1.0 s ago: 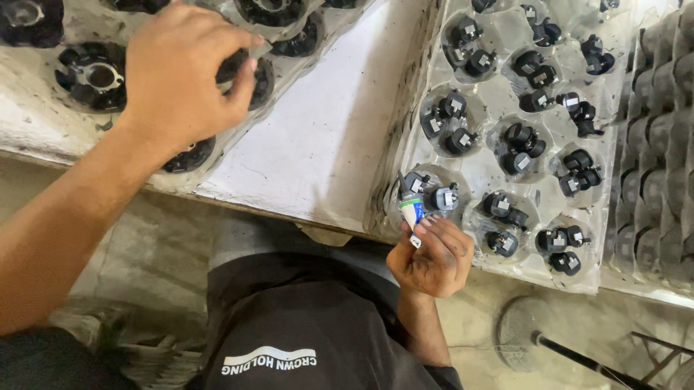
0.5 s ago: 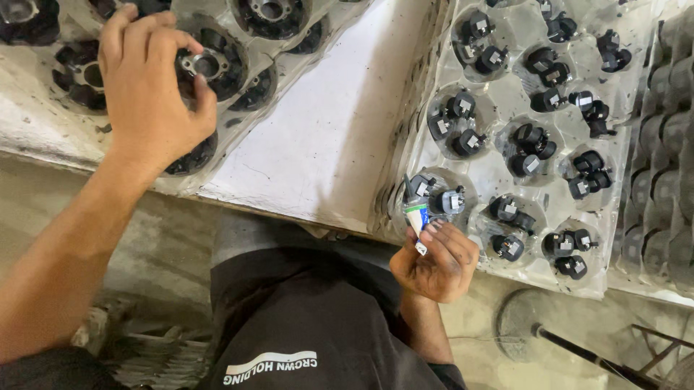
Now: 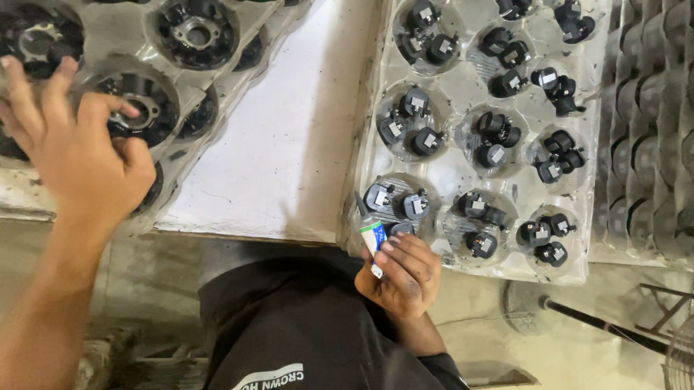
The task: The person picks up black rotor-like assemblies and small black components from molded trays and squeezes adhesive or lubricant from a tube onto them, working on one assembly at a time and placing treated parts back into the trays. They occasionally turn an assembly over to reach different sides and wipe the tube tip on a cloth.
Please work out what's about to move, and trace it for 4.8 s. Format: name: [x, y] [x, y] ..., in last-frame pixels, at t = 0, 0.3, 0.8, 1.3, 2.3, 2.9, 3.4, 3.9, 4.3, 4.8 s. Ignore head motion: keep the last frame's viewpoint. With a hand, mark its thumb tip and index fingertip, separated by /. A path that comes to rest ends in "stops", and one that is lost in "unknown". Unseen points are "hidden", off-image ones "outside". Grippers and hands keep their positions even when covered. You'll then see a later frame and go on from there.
white adhesive tube with dark nozzle: [373, 237] [371, 237] [376, 234] [401, 255] [522, 302] [486, 313] [448, 292] [448, 283] [447, 282] [445, 288]
small black component with metal tab: [489, 122] [489, 122] [489, 122] [489, 122] hidden [444, 229] [401, 237] [393, 234] [389, 230] [386, 242]
left hand: [112, 137]/[119, 122] [111, 158]/[119, 139] [136, 144]/[118, 135] [215, 156]/[201, 117] [474, 127]/[525, 95] [445, 250]/[454, 205] [397, 250]/[408, 211] [381, 249]/[401, 209] [383, 248]/[398, 205] [390, 264]/[395, 220]
right hand: [370, 248]/[382, 256] [369, 250]/[379, 256] [370, 243]/[384, 253] [401, 267]/[423, 276] [518, 316]/[542, 328] [487, 329]/[518, 336] [445, 300]/[471, 314] [449, 281]/[475, 300] [448, 279]/[475, 298] [454, 298]/[478, 309]

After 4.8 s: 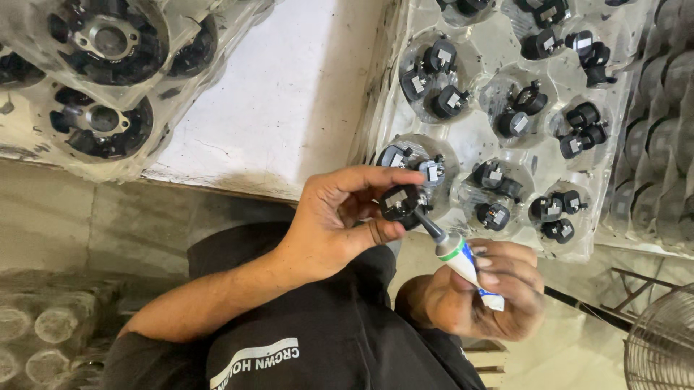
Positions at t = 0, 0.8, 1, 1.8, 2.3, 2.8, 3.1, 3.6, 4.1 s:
white adhesive tube with dark nozzle: [458, 256] [451, 257] [448, 254] [557, 302] [542, 264] [570, 234] outside outside outside
small black component with metal tab: [400, 205] [396, 219] [392, 219] [464, 134] [500, 92] [500, 92] [500, 92] [500, 92] hidden
left hand: [402, 228]/[411, 181] [382, 234]/[405, 199] [378, 229]/[404, 200] [486, 94]/[507, 62] [451, 128]/[459, 94] [417, 41]/[431, 11] outside [547, 52]/[549, 25] [620, 90]/[622, 68]
right hand: [468, 267]/[489, 279] [459, 265]/[484, 278] [455, 259]/[480, 274] [565, 318]/[582, 337] [549, 278]/[570, 293] [585, 247]/[605, 264] outside outside outside

